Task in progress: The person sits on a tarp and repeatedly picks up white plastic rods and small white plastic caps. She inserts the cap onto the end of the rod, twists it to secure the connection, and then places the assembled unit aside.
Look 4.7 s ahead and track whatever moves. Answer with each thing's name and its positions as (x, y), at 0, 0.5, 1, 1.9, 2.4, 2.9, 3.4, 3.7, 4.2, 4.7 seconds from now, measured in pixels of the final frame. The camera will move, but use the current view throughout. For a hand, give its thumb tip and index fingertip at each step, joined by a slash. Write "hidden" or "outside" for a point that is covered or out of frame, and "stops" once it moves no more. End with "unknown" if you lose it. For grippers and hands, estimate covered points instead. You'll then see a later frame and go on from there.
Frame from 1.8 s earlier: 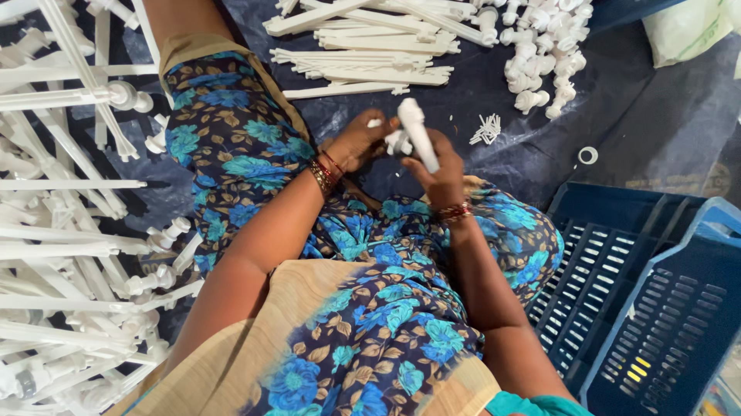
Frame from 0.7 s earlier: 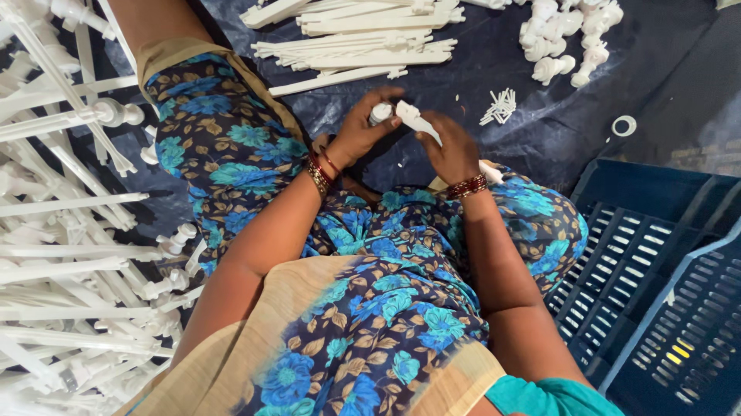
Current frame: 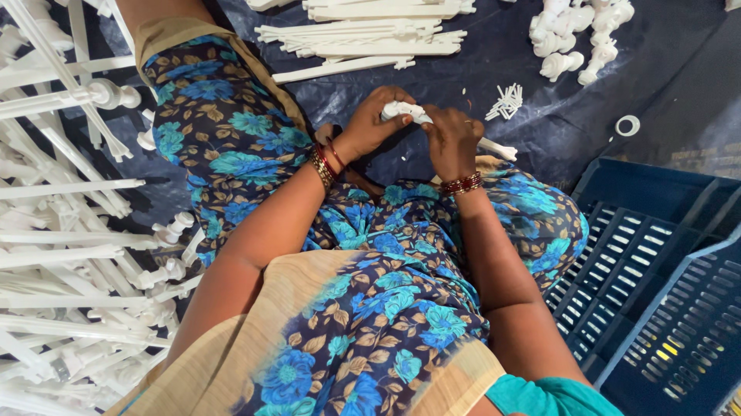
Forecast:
white plastic rod: (461, 135) (460, 136) (459, 135) (458, 133) (466, 132) (479, 129) (462, 75) (466, 73) (465, 77) (469, 87)
white plastic cap: (393, 111) (392, 111) (391, 111) (392, 113) (396, 115) (398, 119) (385, 109) (383, 114) (384, 118) (385, 126)
left hand: (408, 120)/(410, 104) (409, 120)/(411, 103) (410, 119)/(411, 108) (410, 119)/(407, 110) (412, 121)/(411, 108) (409, 119)/(409, 113) (383, 94)/(385, 96) (381, 93)/(386, 95) (381, 93)/(387, 98) (385, 101)/(390, 107)
right hand: (425, 125)/(424, 109) (425, 122)/(425, 108) (422, 124)/(423, 108) (422, 125)/(421, 105) (417, 122)/(424, 109) (416, 127)/(424, 112) (496, 114)/(500, 115) (499, 112)/(501, 108) (496, 116)/(498, 112) (409, 116)/(414, 111)

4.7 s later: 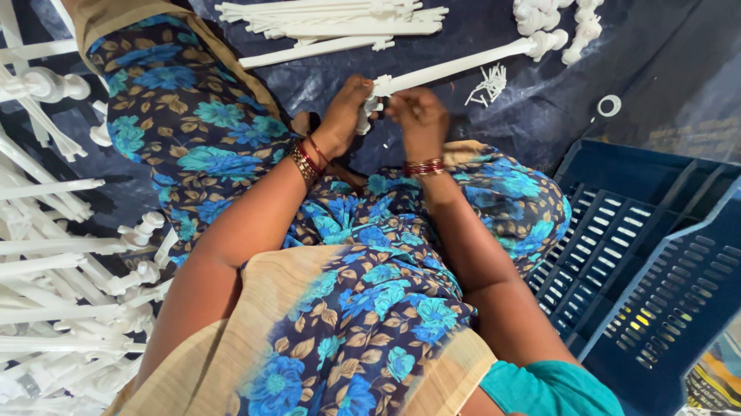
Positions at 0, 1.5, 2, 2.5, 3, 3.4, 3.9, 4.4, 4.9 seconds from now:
white plastic rod: (455, 67) (454, 94) (454, 131) (452, 132) (245, 118) hidden hidden hidden hidden
white plastic cap: (369, 110) (370, 95) (381, 106) (382, 106) (93, 170) hidden hidden hidden hidden
white plastic rod: hidden hidden hidden hidden hidden hidden outside (471, 54) (480, 123)
white plastic cap: hidden hidden hidden hidden hidden hidden outside (366, 91) (374, 101)
left hand: (368, 83)/(373, 90) (377, 93)/(378, 92) (397, 112)/(387, 97) (402, 117)/(389, 91) (348, 57)/(351, 60) (358, 67)/(358, 63) (373, 65)/(376, 66) (373, 78)/(376, 57) (383, 103)/(391, 79)
right hand: (394, 99)/(399, 93) (385, 117)/(407, 94) (392, 115)/(398, 104) (396, 115)/(396, 100) (407, 105)/(400, 70) outside outside (484, 103)/(482, 76) (453, 123)/(457, 106)

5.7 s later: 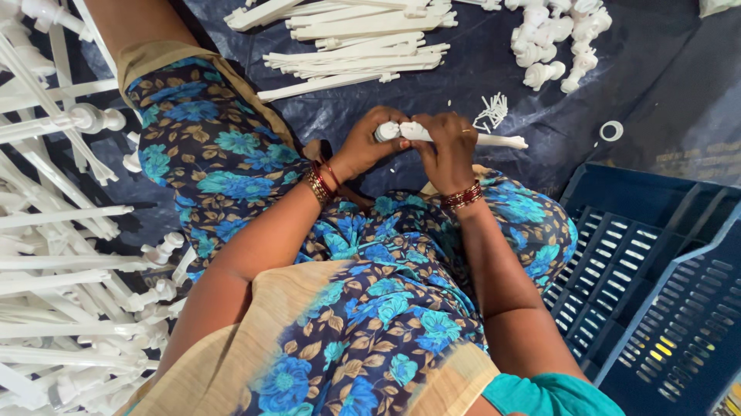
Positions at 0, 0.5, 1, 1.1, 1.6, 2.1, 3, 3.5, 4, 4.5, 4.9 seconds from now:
white plastic rod: (465, 138) (461, 149) (461, 145) (463, 145) (451, 108) (452, 59) (450, 60) (467, 85) (458, 96) (453, 115) (446, 154)
white plastic cap: (388, 132) (389, 130) (395, 132) (395, 133) (372, 119) (372, 120) (377, 125) (384, 131) (384, 120) stops
left hand: (407, 144)/(406, 124) (407, 139)/(408, 118) (404, 137)/(403, 124) (403, 138)/(404, 125) (384, 114)/(383, 113) (366, 102)/(371, 99) (370, 102)/(375, 102) (381, 111)/(387, 114) (390, 117)/(392, 111) (389, 121)/(389, 116) (384, 123)/(386, 121)
right hand: (414, 141)/(417, 120) (413, 137)/(412, 122) (412, 136)/(409, 123) (411, 138)/(407, 125) (460, 115)/(479, 97) (477, 116)/(476, 119) (452, 125)/(447, 117) (391, 125)/(394, 120) (399, 127)/(399, 133) (388, 136)/(392, 136) (374, 144)/(389, 119)

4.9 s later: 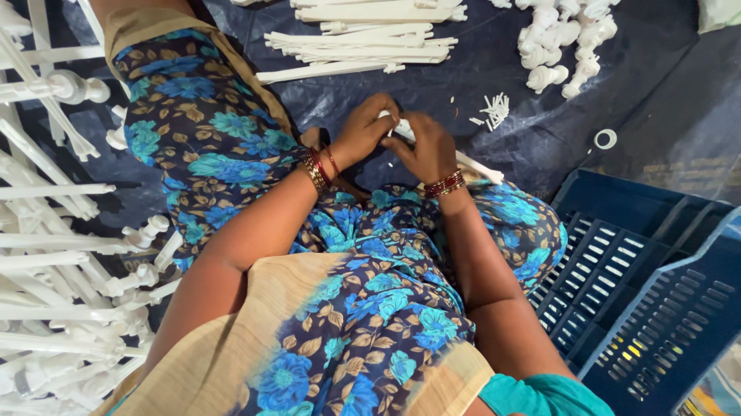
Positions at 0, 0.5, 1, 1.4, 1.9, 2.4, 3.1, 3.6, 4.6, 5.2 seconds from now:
white plastic rod: (449, 154) (449, 159) (450, 90) (304, 174) (75, 306) stops
white plastic cap: (386, 119) (390, 116) (385, 62) hidden hidden hidden outside stops
white plastic rod: hidden hidden hidden hidden (488, 55) (491, 96) (461, 137) (454, 162) (455, 158) (460, 155)
white plastic cap: hidden hidden hidden hidden hidden (502, 18) (385, 114) (393, 125) stops
left hand: (392, 118)/(393, 117) (399, 111)/(395, 112) (328, 58)/(332, 55) (345, 73)/(351, 78) (361, 79)/(367, 89) (372, 76)/(379, 81) (400, 117)/(400, 104) (406, 142)/(405, 106) (403, 134)/(404, 117) (400, 133)/(398, 121)
right hand: (382, 140)/(399, 115) (399, 127)/(410, 126) (460, 121)/(477, 112) (418, 54)/(434, 43) (554, 11)/(594, 7) (507, 42)/(520, 25) (470, 138)/(472, 110) (418, 137)/(420, 122) (411, 132)/(414, 121) (410, 133)/(411, 120)

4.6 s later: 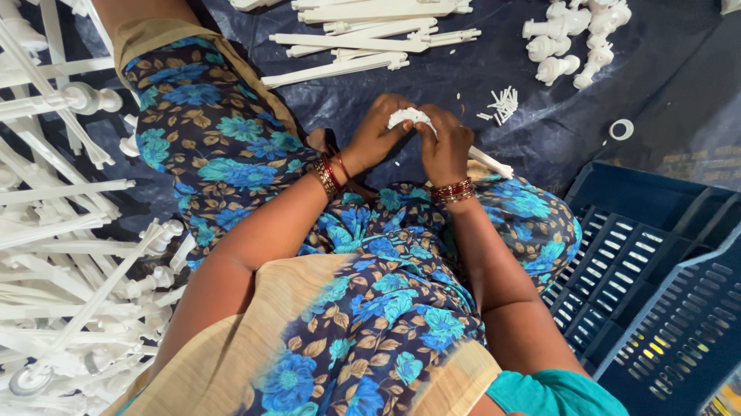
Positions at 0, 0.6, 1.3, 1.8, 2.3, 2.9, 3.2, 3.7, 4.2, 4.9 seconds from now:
white plastic rod: (463, 147) (468, 143) (450, 103) (455, 54) (468, 83) (459, 95) (457, 91) (467, 101) (466, 90) (463, 70)
white plastic cap: (401, 118) (399, 119) (382, 105) (375, 115) (385, 122) stops
left hand: (410, 124)/(410, 107) (407, 123)/(405, 111) (389, 101)/(392, 104) (366, 92)/(374, 92) (380, 104)/(388, 104) (388, 109)/(394, 108) (389, 113)/(396, 105) (389, 111)/(397, 105) (396, 118)/(403, 103) (398, 117)/(400, 98)
right hand: (417, 122)/(420, 111) (416, 123)/(418, 110) (496, 92)/(514, 92) (489, 111)/(489, 113) (397, 121)/(399, 115) (399, 122)/(398, 127) (402, 122)/(400, 126) (397, 123)/(397, 124) (402, 123)/(405, 126) (409, 122)/(407, 123)

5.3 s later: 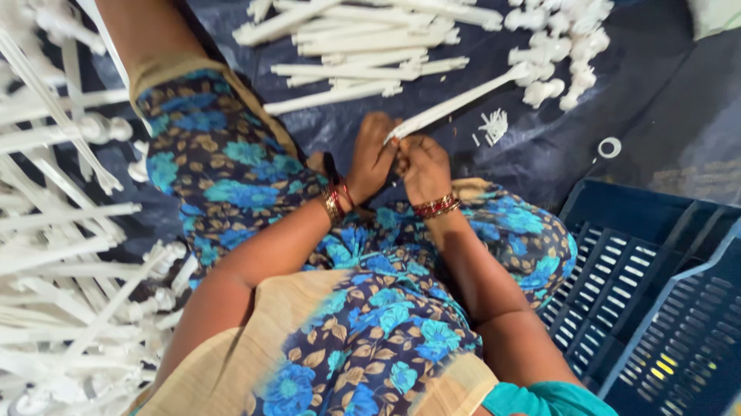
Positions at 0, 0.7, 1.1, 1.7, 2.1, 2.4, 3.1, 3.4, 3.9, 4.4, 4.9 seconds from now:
white plastic rod: (459, 102) (482, 141) (465, 176) (460, 155) (469, 97) hidden hidden hidden hidden hidden hidden
white plastic cap: (388, 138) (396, 135) (395, 132) (395, 134) (412, 58) hidden hidden hidden hidden hidden hidden
white plastic rod: hidden hidden hidden hidden hidden hidden (533, 4) (477, 49) (502, 16) (564, 86) (475, 166)
white plastic cap: hidden hidden hidden hidden hidden hidden hidden hidden (470, 71) (391, 132) (393, 140)
left hand: (397, 138)/(400, 122) (389, 131)/(392, 126) (408, 133)/(403, 129) (410, 138)/(400, 126) (369, 97)/(361, 84) (370, 109)/(371, 109) (385, 115)/(385, 118) (391, 117)/(393, 119) (392, 108)/(395, 114) (393, 126)/(399, 113) (407, 149)/(409, 133)
right hand: (407, 142)/(404, 144) (405, 156)/(430, 128) (405, 151)/(416, 138) (413, 158)/(425, 136) (490, 124)/(497, 120) (410, 89)/(402, 65) (545, 52)/(555, 42) (499, 79)/(505, 67) (465, 82)/(467, 101) (486, 147)/(511, 116) (444, 156)/(450, 132)

